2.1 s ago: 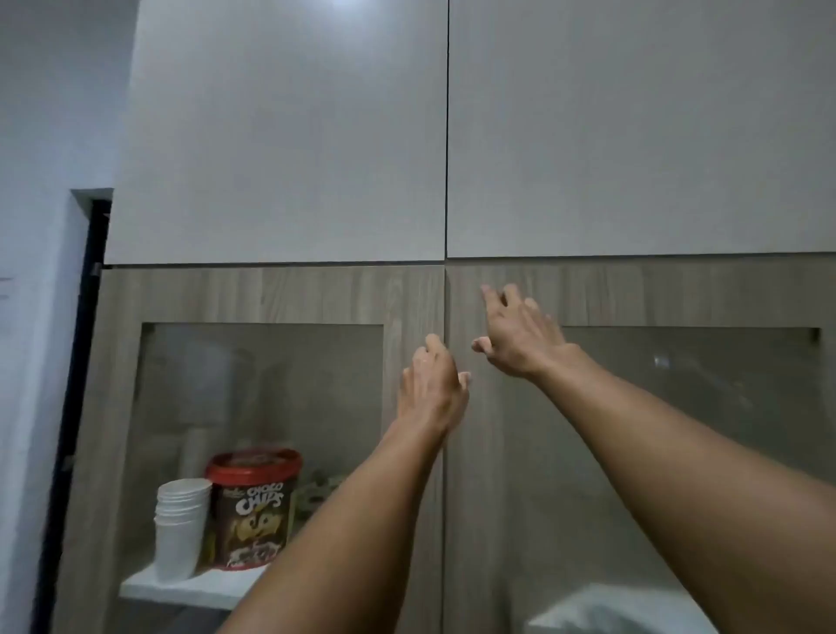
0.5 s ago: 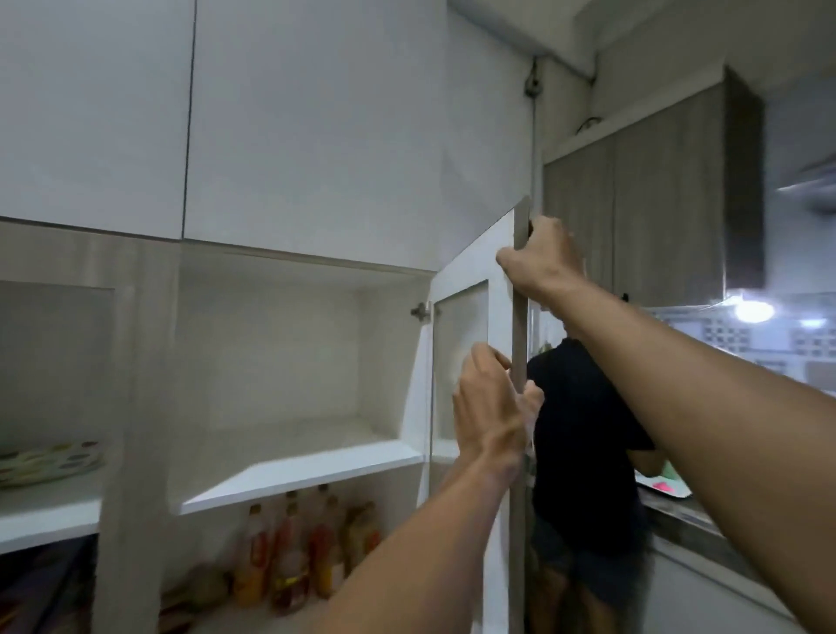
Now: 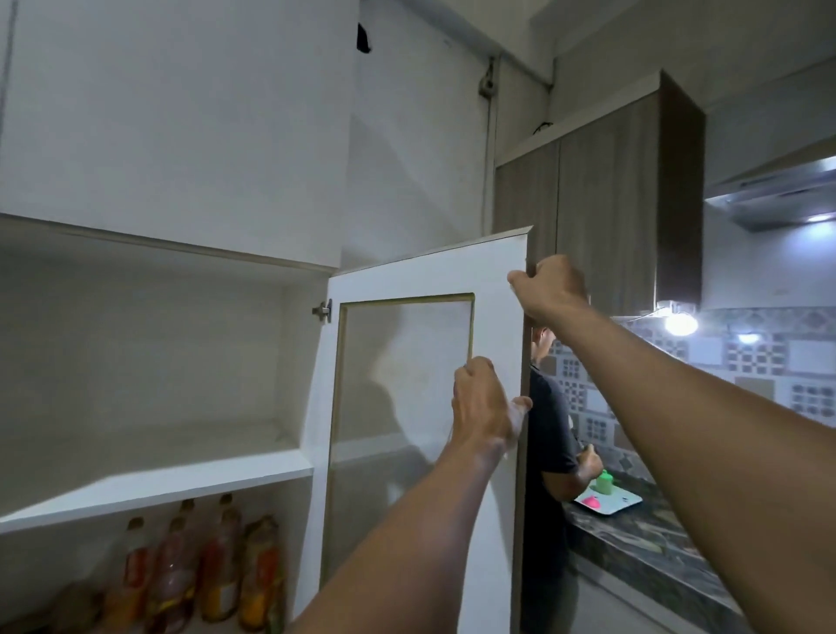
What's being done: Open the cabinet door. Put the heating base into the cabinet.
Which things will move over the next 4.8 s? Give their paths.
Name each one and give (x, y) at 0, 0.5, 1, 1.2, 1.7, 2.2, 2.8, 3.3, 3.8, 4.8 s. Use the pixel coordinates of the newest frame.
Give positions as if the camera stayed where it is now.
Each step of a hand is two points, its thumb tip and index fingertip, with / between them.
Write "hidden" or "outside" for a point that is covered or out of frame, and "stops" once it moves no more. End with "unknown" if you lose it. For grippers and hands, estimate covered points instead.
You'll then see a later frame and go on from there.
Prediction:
wood-framed glass cabinet door: (411, 451) (439, 448) (422, 456) stops
round black kettle heating base: hidden hidden hidden hidden hidden hidden hidden hidden outside (119, 475)
round black kettle heating base: hidden hidden hidden outside outside outside outside outside outside (200, 458)
left hand: (501, 384)/(486, 368) (547, 412)/(533, 388) (279, 459)/(268, 426) (35, 535)/(25, 495) outside unknown
right hand: (517, 276)/(520, 290) (566, 323)/(560, 323) (317, 404)/(334, 389) (92, 480)/(129, 447) outside outside outside outside outside (176, 483)/(202, 446)

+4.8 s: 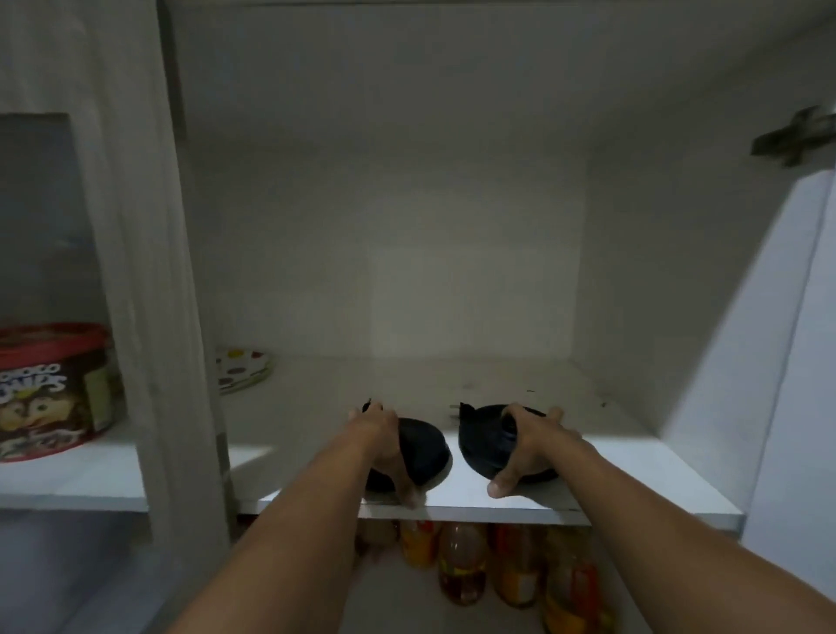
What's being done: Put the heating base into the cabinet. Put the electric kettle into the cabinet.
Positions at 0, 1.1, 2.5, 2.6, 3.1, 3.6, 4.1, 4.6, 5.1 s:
steel electric kettle with black handle: hidden hidden hidden hidden hidden hidden (351, 390) (387, 347) (396, 357)
steel electric kettle with black handle: hidden hidden hidden hidden hidden hidden (662, 415) (523, 350) (505, 359)
left hand: (419, 487)/(387, 429) (392, 491)/(352, 419) unknown
right hand: (483, 493)/(507, 418) (447, 490)/(484, 424) unknown

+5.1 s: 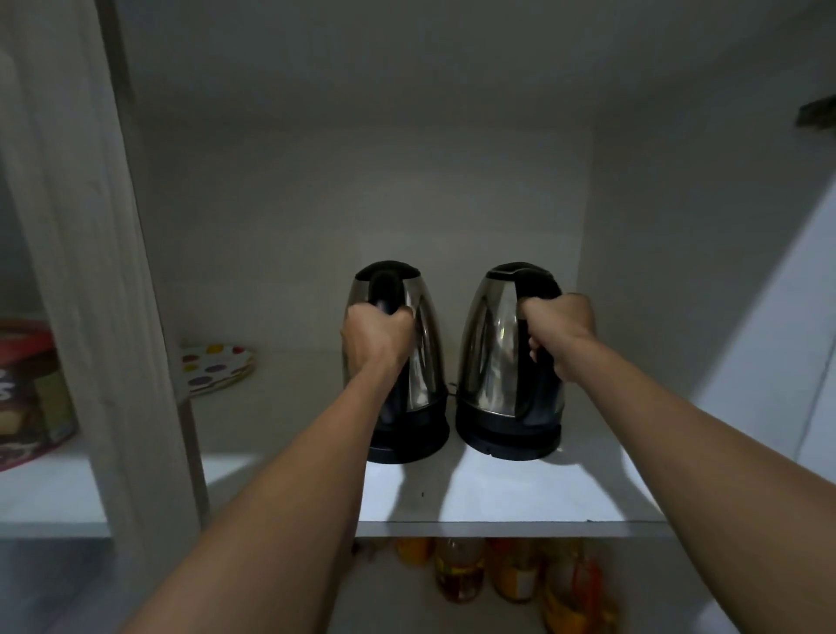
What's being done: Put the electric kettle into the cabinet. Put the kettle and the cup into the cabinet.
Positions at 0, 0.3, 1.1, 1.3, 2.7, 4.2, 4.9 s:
round black kettle heating base: (405, 446) (405, 446) (413, 416) (421, 397) (412, 375) stops
round black kettle heating base: (507, 443) (507, 443) (500, 426) (497, 400) (497, 374) stops
steel electric kettle with black handle: (393, 356) (395, 365) (405, 342) (413, 330) (415, 311) stops
steel electric kettle with black handle: (512, 356) (518, 366) (508, 348) (504, 332) (497, 314) stops
left hand: (404, 310)/(404, 324) (404, 331)/(407, 339) (409, 390)/(392, 381) (419, 371)/(395, 360) (353, 428)/(347, 403) unknown
right hand: (525, 316)/(524, 320) (528, 339)/(523, 342) (491, 392)/(529, 398) (492, 372)/(523, 377) (429, 431)/(455, 411) unknown

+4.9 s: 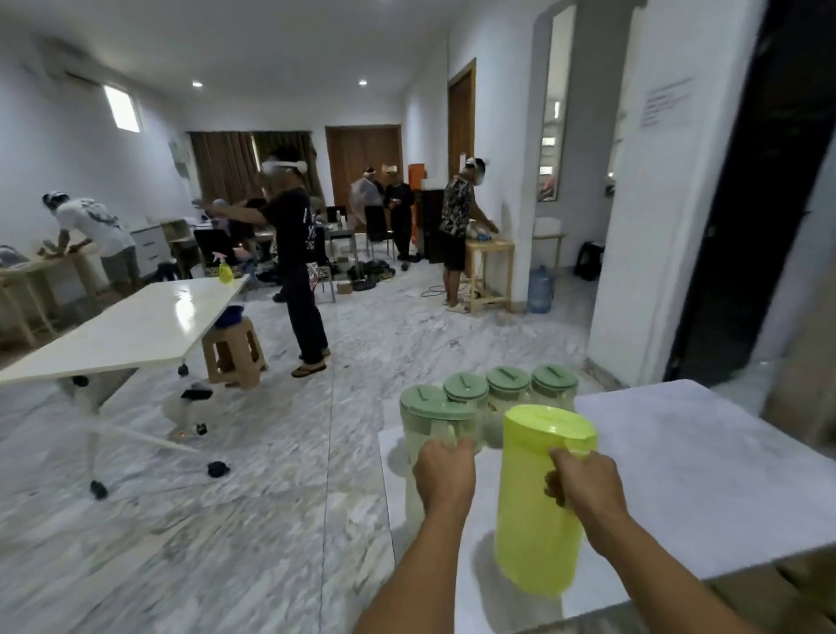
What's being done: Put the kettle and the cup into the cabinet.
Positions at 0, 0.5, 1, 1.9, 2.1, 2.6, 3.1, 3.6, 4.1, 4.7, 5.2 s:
tall lime-yellow plastic pitcher: (542, 498) outside hidden outside outside outside outside stops
small clear jug with green lid: (438, 444) outside hidden outside outside outside outside stops
left hand: (466, 435)/(463, 454) outside unknown
right hand: (551, 453)/(549, 475) outside unknown

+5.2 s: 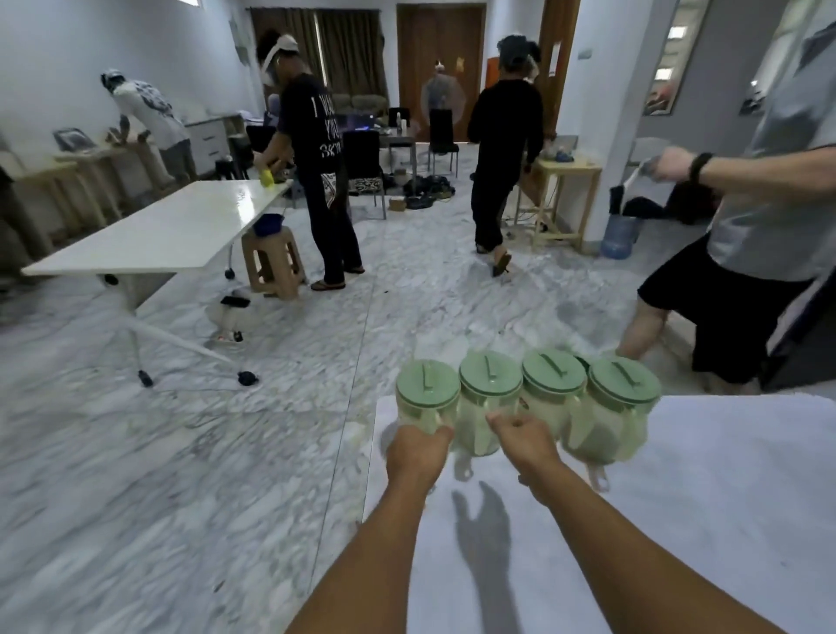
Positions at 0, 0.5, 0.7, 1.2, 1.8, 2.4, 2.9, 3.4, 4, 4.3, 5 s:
small clear jug with green lid: (427, 403) (416, 401) (394, 413) (775, 531) hidden hidden hidden hidden hidden hidden hidden
small clear jug with green lid: (489, 400) (480, 410) (479, 410) outside hidden hidden hidden hidden hidden hidden hidden
left hand: (447, 424)/(435, 442) (437, 416)/(435, 431) (428, 389)/(426, 411) outside unknown
right hand: (487, 407)/(496, 428) (464, 402)/(467, 417) (473, 394)/(471, 407) unknown

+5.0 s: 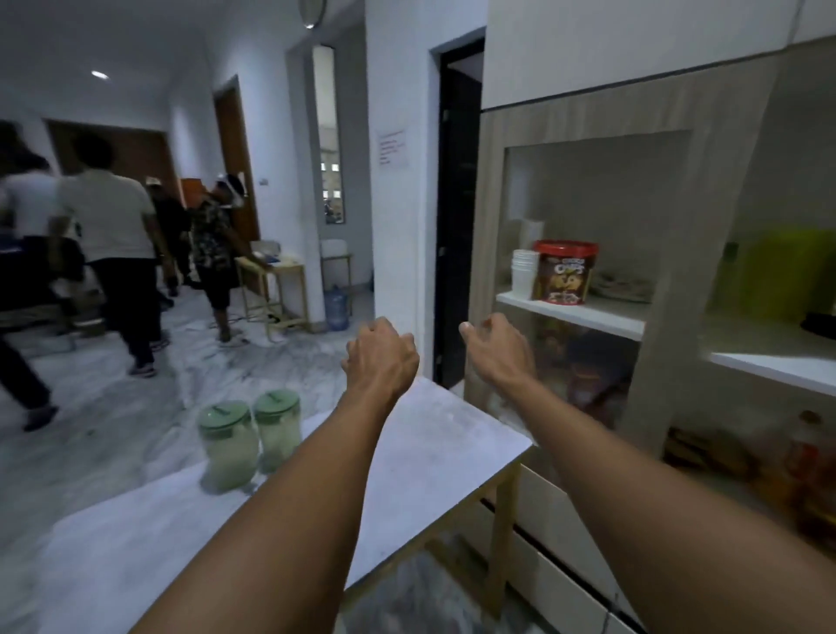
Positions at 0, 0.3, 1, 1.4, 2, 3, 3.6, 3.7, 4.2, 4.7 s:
small clear jug with green lid: (229, 446) (229, 446) (229, 446) (224, 429) (320, 335) (824, 295) (746, 290) (740, 286) (741, 277) (735, 274)
small clear jug with green lid: (278, 429) (278, 429) (278, 429) (279, 421) (388, 346) outside outside (826, 298) (816, 283) (805, 281)
left hand: (402, 333)/(384, 333) (225, 377)/(210, 374) (246, 420)/(243, 441) (237, 418)/(246, 429) (324, 308)/(339, 322) outside (756, 280)/(763, 290) (749, 270)/(759, 282) (748, 271)/(755, 279) (769, 293)/(733, 301)
right hand: (465, 321)/(482, 323) (287, 369)/(312, 365) (273, 414)/(295, 425) (268, 409)/(272, 425) (392, 320)/(374, 335) outside outside outside/(821, 295) (833, 269)/(812, 283) outside

